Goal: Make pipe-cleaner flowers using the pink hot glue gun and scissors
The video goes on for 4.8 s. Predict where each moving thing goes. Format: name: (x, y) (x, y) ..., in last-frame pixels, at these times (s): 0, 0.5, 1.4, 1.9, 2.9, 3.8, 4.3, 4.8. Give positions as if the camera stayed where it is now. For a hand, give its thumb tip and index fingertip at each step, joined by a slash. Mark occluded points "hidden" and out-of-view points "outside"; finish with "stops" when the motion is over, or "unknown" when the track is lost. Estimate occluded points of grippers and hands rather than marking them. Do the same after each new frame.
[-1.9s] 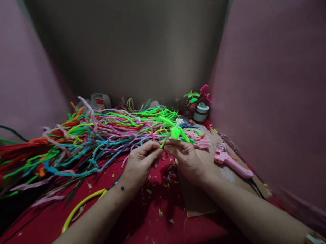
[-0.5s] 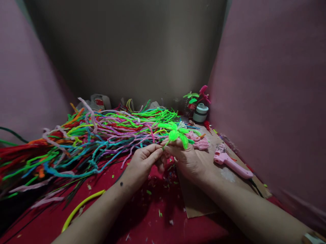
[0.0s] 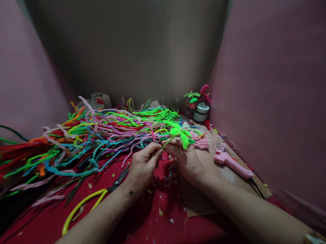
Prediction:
lime green pipe-cleaner flower: (178, 133) (177, 133) (175, 131) (176, 132) (195, 114) (226, 105) (197, 117) (182, 124)
dark green pipe-cleaner leaf: hidden hidden hidden hidden hidden (173, 127) (165, 115) (172, 126)
brown floral tape roll: hidden hidden hidden hidden (182, 138) (203, 127) (193, 132) (185, 138)
left hand: (164, 151)/(164, 155) (166, 150)/(163, 156) (167, 152)/(168, 160) (166, 154)/(169, 151) (163, 143)/(165, 147) (171, 128)/(167, 132) (169, 127)/(165, 131) (177, 138)/(176, 143)
right hand: (165, 145)/(166, 149) (166, 146)/(163, 146) (168, 151)/(164, 147) (165, 148)/(164, 146) (180, 131)/(177, 130) (206, 118)/(201, 115) (184, 130)/(178, 127) (174, 141)/(170, 143)

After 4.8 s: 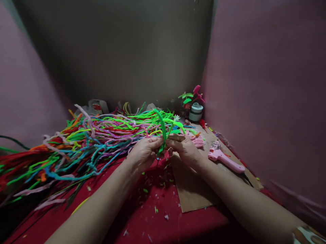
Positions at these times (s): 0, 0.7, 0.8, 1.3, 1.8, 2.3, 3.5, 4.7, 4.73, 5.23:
dark green pipe-cleaner leaf: (163, 127) (168, 123) (166, 122) (164, 122) (166, 121) (165, 123) (172, 124) (186, 131) (187, 131) (188, 133)
left hand: (168, 139)/(168, 144) (168, 143)/(168, 141) (168, 142)/(168, 141) (166, 141)/(166, 141) (165, 144)/(166, 139) (167, 143)/(167, 138) (168, 143)/(163, 142) (169, 151)/(169, 148) (169, 152)/(169, 149) (167, 147)/(170, 144)
right hand: (166, 141)/(162, 144) (167, 140)/(166, 144) (167, 140)/(167, 147) (165, 142)/(169, 148) (165, 140)/(167, 148) (166, 140)/(165, 143) (168, 140)/(166, 140) (168, 147)/(165, 145) (167, 148)/(165, 146) (167, 140)/(166, 140)

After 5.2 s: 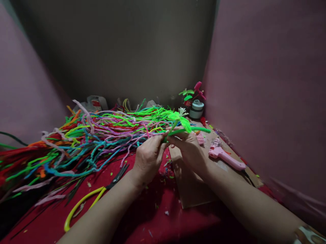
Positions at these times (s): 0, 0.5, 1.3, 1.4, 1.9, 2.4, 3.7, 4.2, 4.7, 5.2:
dark green pipe-cleaner leaf: (190, 129) (184, 127) (167, 116) (170, 119) (166, 115) (165, 114) (170, 127) (178, 125) (185, 123) (181, 129)
left hand: (168, 143)/(170, 141) (165, 139)/(163, 149) (166, 143)/(168, 145) (165, 143)/(168, 145) (168, 141)/(166, 148) (169, 143)/(167, 148) (168, 140)/(167, 149) (167, 144)/(168, 150) (157, 131)/(162, 137) (161, 144)/(164, 144)

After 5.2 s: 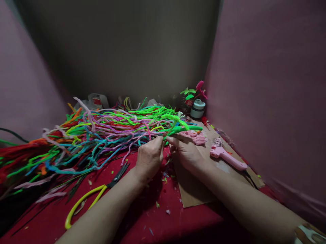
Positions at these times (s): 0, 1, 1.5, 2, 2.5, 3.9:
lime green pipe-cleaner flower: (177, 121) (186, 123) (182, 122) (182, 118) (183, 117) (178, 117)
dark green pipe-cleaner leaf: (183, 128) (180, 119) (174, 116) (171, 115) (174, 120) (185, 125)
left hand: (163, 143)/(165, 143) (172, 143)/(169, 150) (166, 143)/(167, 148) (172, 140)/(168, 149) (171, 141)/(170, 151) (167, 141)/(167, 148)

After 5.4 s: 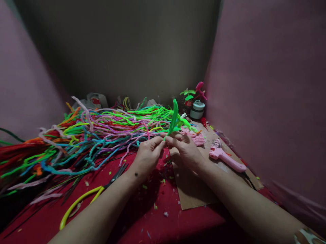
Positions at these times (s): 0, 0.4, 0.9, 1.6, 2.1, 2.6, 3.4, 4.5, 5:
lime green pipe-cleaner flower: (182, 122) (182, 115) (182, 117) (182, 119) (177, 117) (178, 117) (173, 120) (172, 118) (178, 120)
dark green pipe-cleaner leaf: (174, 116) (169, 111) (171, 119) (173, 120) (171, 125) (172, 125) (176, 127) (181, 120) (178, 119)
brown floral tape roll: (178, 137) (182, 135) (181, 135) (179, 136) (173, 143) (178, 136) (177, 137) (179, 136) (179, 136)

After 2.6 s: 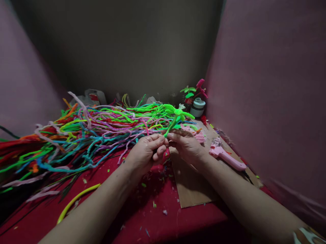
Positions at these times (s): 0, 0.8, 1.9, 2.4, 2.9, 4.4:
lime green pipe-cleaner flower: (178, 114) (173, 117) (172, 115) (178, 118) (184, 120) (181, 115)
dark green pipe-cleaner leaf: (172, 122) (176, 124) (181, 117) (178, 117) (177, 116) (168, 110)

